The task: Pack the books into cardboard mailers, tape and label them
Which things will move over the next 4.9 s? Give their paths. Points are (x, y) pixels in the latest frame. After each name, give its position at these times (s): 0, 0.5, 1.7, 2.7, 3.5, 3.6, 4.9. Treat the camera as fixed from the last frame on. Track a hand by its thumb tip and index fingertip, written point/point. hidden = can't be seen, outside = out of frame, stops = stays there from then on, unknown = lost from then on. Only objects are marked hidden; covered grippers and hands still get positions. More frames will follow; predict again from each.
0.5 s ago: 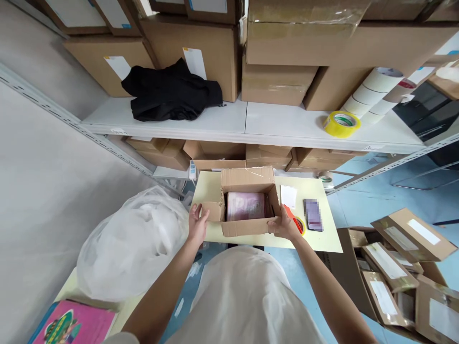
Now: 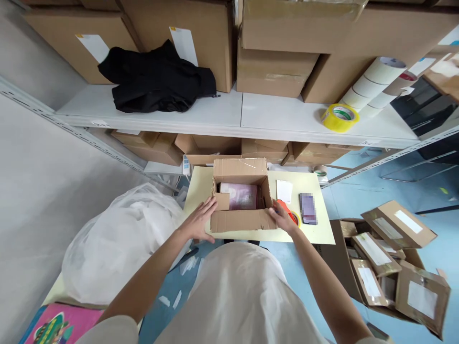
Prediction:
cardboard mailer box: (242, 196) (241, 195) (241, 186) (246, 197) stops
blue and orange tape dispenser: (288, 213) (288, 213) (288, 213) (288, 213) (297, 198) (288, 188) (262, 188)
left hand: (214, 242)/(220, 205) (210, 216)/(219, 205) (216, 203)/(211, 192) (231, 207)/(230, 189) (232, 205)/(234, 192) (232, 207)/(233, 194) (228, 188)/(226, 194)
right hand: (268, 210)/(271, 201) (279, 223)/(277, 219) (268, 198)/(276, 186) (266, 202)/(266, 192) (303, 202)/(302, 208) (303, 192)/(303, 203) (263, 179)/(274, 190)

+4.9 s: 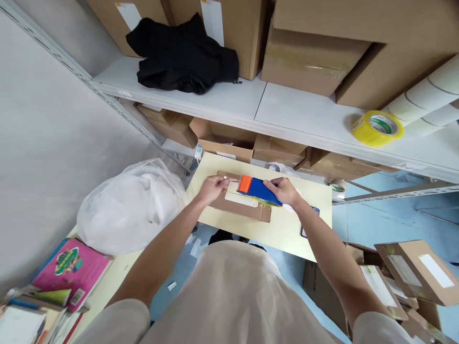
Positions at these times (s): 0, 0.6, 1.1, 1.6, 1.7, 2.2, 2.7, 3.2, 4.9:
cardboard mailer box: (242, 197) (242, 197) (239, 196) (245, 197) (243, 197) (226, 186) stops
blue and orange tape dispenser: (258, 190) (255, 192) (251, 193) (253, 191) (253, 194) (265, 190) (270, 191) (283, 190) (280, 221)
left hand: (228, 181)/(225, 187) (214, 186)/(214, 190) (223, 194)/(216, 174) (219, 212)/(236, 177) (219, 212)/(235, 177) (204, 203)/(221, 171) (229, 215)/(236, 180) (247, 214)/(260, 187) (209, 190)/(203, 176)
right hand: (265, 181)/(275, 195) (262, 185)/(270, 198) (263, 186)/(272, 199) (262, 187)/(274, 200) (265, 188)/(277, 201) (276, 189)/(288, 200) (274, 192)/(282, 202) (284, 196)/(291, 206) (276, 232)/(276, 230)

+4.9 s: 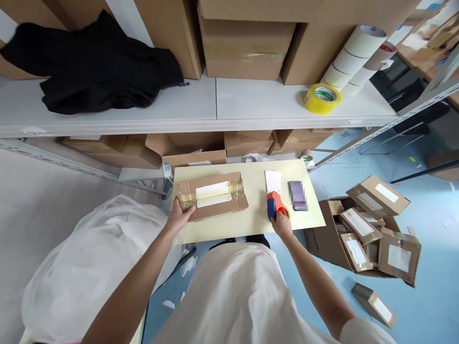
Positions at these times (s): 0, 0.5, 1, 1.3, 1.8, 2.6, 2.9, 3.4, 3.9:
cardboard mailer box: (212, 195) (214, 194) (223, 198) (224, 196) (223, 197) (229, 193) (237, 192) (243, 195) (243, 195)
blue and orange tape dispenser: (275, 206) (271, 214) (271, 214) (271, 214) (269, 217) (285, 202) stops
left hand: (194, 206)/(183, 194) (198, 220)/(191, 206) (194, 191)/(193, 192) (196, 189)/(195, 193) (201, 186)/(196, 175) (242, 198)/(244, 179) (243, 196)/(242, 179) (287, 191)/(282, 194) (282, 183)/(278, 193)
right hand: (274, 217)/(273, 215) (253, 211)/(254, 194) unknown

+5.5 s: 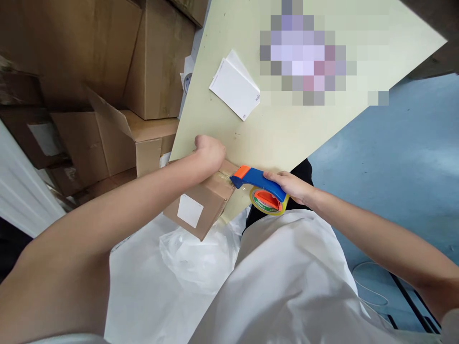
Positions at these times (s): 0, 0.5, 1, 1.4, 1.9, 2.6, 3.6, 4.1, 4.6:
cardboard mailer box: (202, 197) (199, 198) (180, 205) (157, 213) (156, 225) (170, 226) (148, 220) (150, 224) (155, 223)
blue and orange tape dispenser: (261, 188) (261, 191) (253, 195) (212, 140) (206, 144) (277, 202) (226, 152) hidden hidden
left hand: (221, 167)/(219, 157) (211, 205)/(222, 176) unknown
right hand: (262, 174)/(261, 186) (262, 176)/(259, 186) (256, 180)/(251, 189) (203, 121)/(207, 139) (219, 157)/(205, 132) (285, 212)/(272, 182) (241, 164)/(223, 144) unknown

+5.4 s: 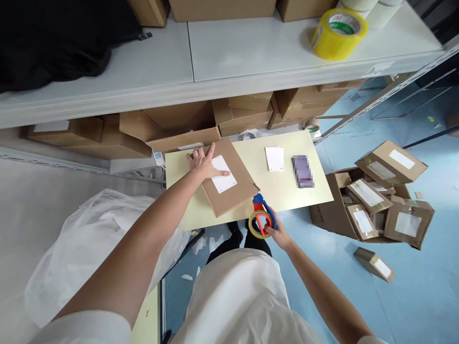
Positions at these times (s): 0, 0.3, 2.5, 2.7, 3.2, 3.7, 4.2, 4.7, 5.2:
cardboard mailer box: (223, 177) (213, 174) (215, 176) (219, 176) (222, 178) (220, 179) (225, 180) (233, 181) (231, 181)
blue and orange tape dispenser: (261, 217) (258, 176) (280, 151) (287, 89) (264, 30) (260, 40) stops
left hand: (228, 174)/(211, 143) (228, 177)/(213, 154) (196, 180)/(176, 170) (202, 183)/(180, 174) (202, 184)/(182, 175) (207, 204)/(177, 185) (204, 199)/(197, 183) (203, 185)/(203, 178) (245, 200)/(238, 176)
right hand: (266, 227)/(266, 204) (263, 175)/(259, 171) (299, 165)/(291, 129) (293, 121)/(308, 66) (254, 48)/(251, 28) (263, 174)/(259, 146) (257, 185)/(253, 182) (264, 181)/(262, 175) (251, 198)/(249, 179)

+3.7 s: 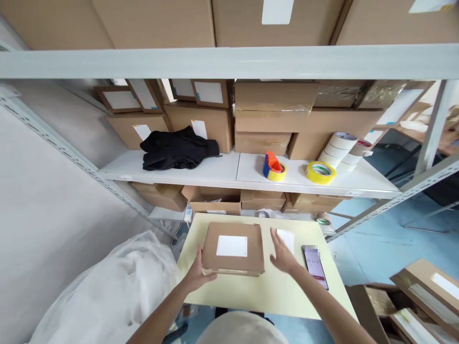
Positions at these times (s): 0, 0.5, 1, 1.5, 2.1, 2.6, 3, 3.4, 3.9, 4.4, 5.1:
cardboard mailer box: (232, 248) (238, 249) (243, 252) (241, 252) (245, 250) (238, 250) stops
white shipping label: (286, 240) (286, 240) (286, 240) (286, 240) (286, 240) (286, 240) (286, 244) (285, 243) (290, 242) (285, 232) (277, 234)
left hand: (215, 271)/(198, 243) (216, 263)/(214, 246) (218, 248)/(220, 242) (251, 276)/(248, 249) (295, 270)/(289, 248) (286, 256)/(280, 250) (291, 243)/(286, 235) (286, 236)/(282, 232) (290, 226)/(291, 228) (284, 219)/(285, 216) (292, 235)/(288, 238)
right hand: (270, 253)/(269, 226) (264, 263)/(261, 259) (271, 262)/(271, 255) (256, 276)/(257, 255) (292, 256)/(285, 245) (294, 254)/(292, 258) (296, 252)/(294, 255) (296, 255)/(294, 258) (292, 255)/(301, 239) (294, 245)/(291, 252) (288, 245)/(286, 245)

